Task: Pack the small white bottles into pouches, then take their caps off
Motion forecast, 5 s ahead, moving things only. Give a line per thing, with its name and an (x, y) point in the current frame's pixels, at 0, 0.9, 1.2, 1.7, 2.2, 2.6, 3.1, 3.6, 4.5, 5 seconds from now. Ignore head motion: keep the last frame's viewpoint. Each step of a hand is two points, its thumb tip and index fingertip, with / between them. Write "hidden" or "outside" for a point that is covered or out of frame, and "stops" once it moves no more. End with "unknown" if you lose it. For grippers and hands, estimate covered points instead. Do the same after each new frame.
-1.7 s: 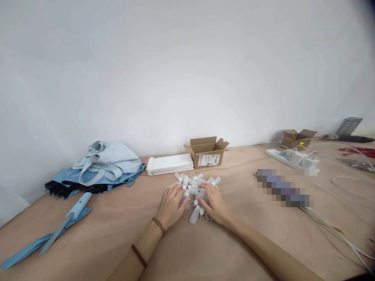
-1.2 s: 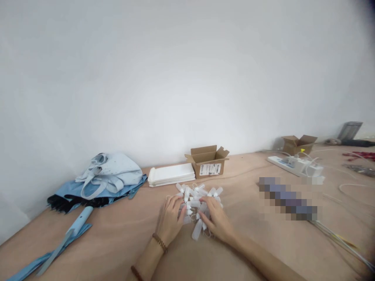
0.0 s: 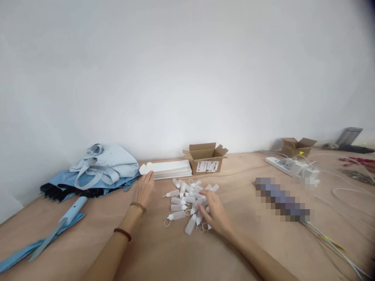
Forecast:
white padded pouch: (165, 166) (210, 202) (207, 205) (219, 205) (251, 194) (244, 197) (239, 199) (231, 203) (219, 212) (218, 212)
small white bottle: hidden hidden hidden hidden hidden hidden hidden hidden (177, 201) (182, 207)
left hand: (151, 182)/(156, 173) (182, 218)/(187, 212) (180, 205)/(181, 201) (194, 203)/(195, 203) (228, 205)/(223, 196) (208, 198)/(207, 191) (221, 224)/(218, 211) (191, 211)/(196, 204) (177, 200)/(174, 197) (185, 210)/(190, 216)
right hand: (202, 204)/(199, 194) (204, 206)/(193, 194) (201, 213)/(188, 198) (206, 215)/(201, 187) (233, 183)/(234, 174) (227, 189)/(226, 178) (221, 193)/(220, 181) (214, 201)/(211, 188) (205, 214)/(198, 198) (204, 215)/(196, 199)

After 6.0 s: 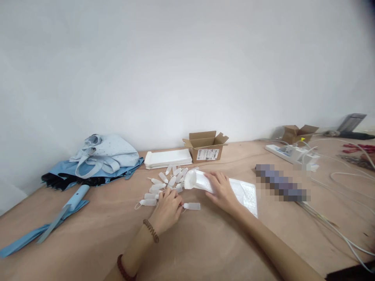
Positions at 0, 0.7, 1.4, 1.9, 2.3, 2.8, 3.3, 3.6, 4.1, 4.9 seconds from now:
white padded pouch: (223, 190) (219, 192) (217, 195) (219, 200) (215, 199) (216, 198) (217, 198) (216, 198) (215, 199) (229, 196)
small white bottle: (192, 206) (178, 188) hidden hidden hidden hidden hidden hidden hidden hidden
small white bottle: hidden hidden (158, 213) (160, 203) (162, 195) (164, 186) (183, 197) (185, 198) hidden hidden
left hand: (181, 206)/(183, 207) (174, 189)/(176, 192) (163, 196)/(165, 199) (161, 205)/(160, 207) (161, 205)/(158, 210) (169, 186)/(166, 189) (184, 200)/(189, 196) (183, 201)/(189, 198) (181, 199)/(187, 197) (169, 197)/(171, 187)
right hand: (208, 191)/(204, 176) (206, 195)/(199, 181) (204, 197)/(198, 183) (205, 202)/(198, 189) (202, 202)/(195, 188) (203, 201)/(197, 185) (204, 203)/(197, 189) (203, 204)/(196, 191) (203, 204)/(196, 191) (217, 204)/(209, 192)

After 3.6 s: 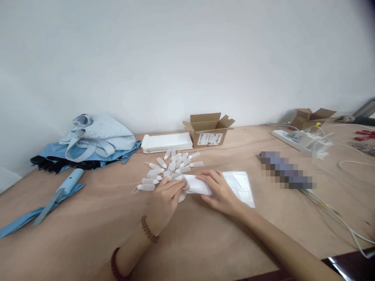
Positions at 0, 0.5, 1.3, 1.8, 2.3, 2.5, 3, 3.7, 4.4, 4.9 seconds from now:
white padded pouch: (218, 187) (217, 187) (233, 185) (226, 190) (231, 181) (233, 184) (218, 187) (208, 185) (213, 177) (225, 162)
left hand: (182, 188)/(188, 185) (180, 186)/(187, 184) (167, 184)/(169, 174) (163, 182)/(166, 175) (169, 184)/(173, 178) (165, 183)/(168, 177) (173, 187)/(176, 178) (189, 182)/(190, 182) (182, 178)/(185, 174) (200, 168)/(200, 175)
right hand: (203, 192)/(196, 178) (203, 191)/(196, 179) (217, 190)/(210, 179) (211, 191)/(204, 179) (219, 182)/(213, 167) (218, 184)/(211, 170) (210, 193)/(200, 176) (200, 193)/(188, 175) (209, 182)/(195, 175) (214, 168)/(218, 151)

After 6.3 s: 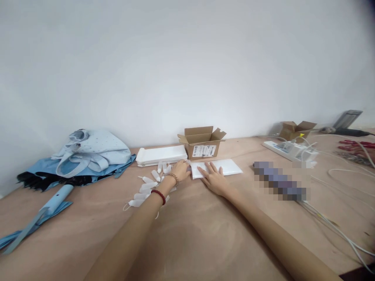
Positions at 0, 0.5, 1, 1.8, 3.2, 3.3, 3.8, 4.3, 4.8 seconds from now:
white padded pouch: (162, 154) (162, 154) (162, 154) (161, 151) (204, 195) (204, 194) (206, 189) (207, 190) (207, 194)
small white bottle: hidden hidden hidden hidden hidden hidden (144, 209) (149, 203) (166, 190)
left hand: (190, 171)/(190, 168) (182, 181)/(181, 179) (169, 159)/(167, 155) (161, 156)/(163, 155) (178, 200)/(177, 209) (176, 194)/(175, 205) (149, 181)/(149, 187) (154, 199)/(147, 206) (171, 192)/(171, 186)
right hand: (202, 177)/(199, 166) (197, 179)/(197, 166) (197, 181)/(199, 168) (197, 180)/(198, 165) (191, 212)/(183, 181) (191, 211)/(183, 181) (196, 193)/(190, 178) (197, 194)/(190, 179) (192, 198)/(187, 183)

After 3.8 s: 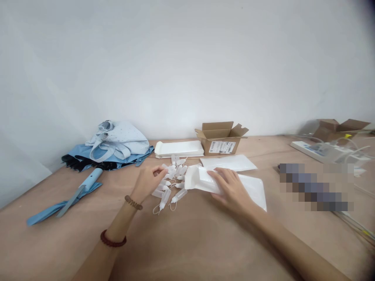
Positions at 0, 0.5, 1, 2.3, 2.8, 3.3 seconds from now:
white padded pouch: (226, 187) (227, 188) (227, 192) (231, 194) (232, 191) (232, 191)
small white bottle: (165, 198) (169, 193) (186, 183) hidden hidden hidden
small white bottle: (179, 195) (179, 195) hidden hidden (183, 185) (189, 187)
left hand: (170, 172)/(168, 178) (173, 190)/(166, 195) (190, 185)/(190, 179) (192, 196)/(197, 202) (184, 187)/(183, 181) (193, 185)/(190, 183)
right hand: (215, 190)/(209, 174) (215, 190)/(208, 174) (210, 194)/(205, 178) (214, 198)/(205, 180) (216, 192)/(209, 176) (215, 194)/(208, 176)

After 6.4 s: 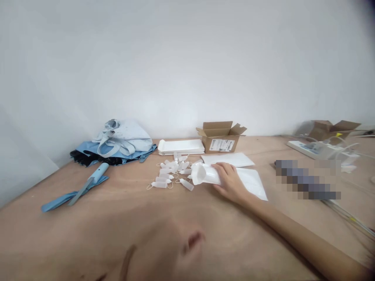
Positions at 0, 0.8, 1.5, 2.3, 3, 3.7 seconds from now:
white padded pouch: (230, 180) (232, 171) (246, 179) (224, 180) (246, 195) (226, 183)
small white bottle: (187, 184) (189, 186) (191, 176) (184, 172) (182, 165) (195, 178)
left hand: (197, 249)/(202, 243) (179, 189)/(192, 182) (187, 181)/(194, 175) (182, 172)/(178, 170) (177, 165)/(171, 162) (193, 183)/(196, 182)
right hand: (217, 183)/(212, 167) (220, 173)/(216, 159) (230, 182)/(223, 167) (214, 186)/(208, 168) (225, 191)/(228, 168) (216, 192)/(207, 178)

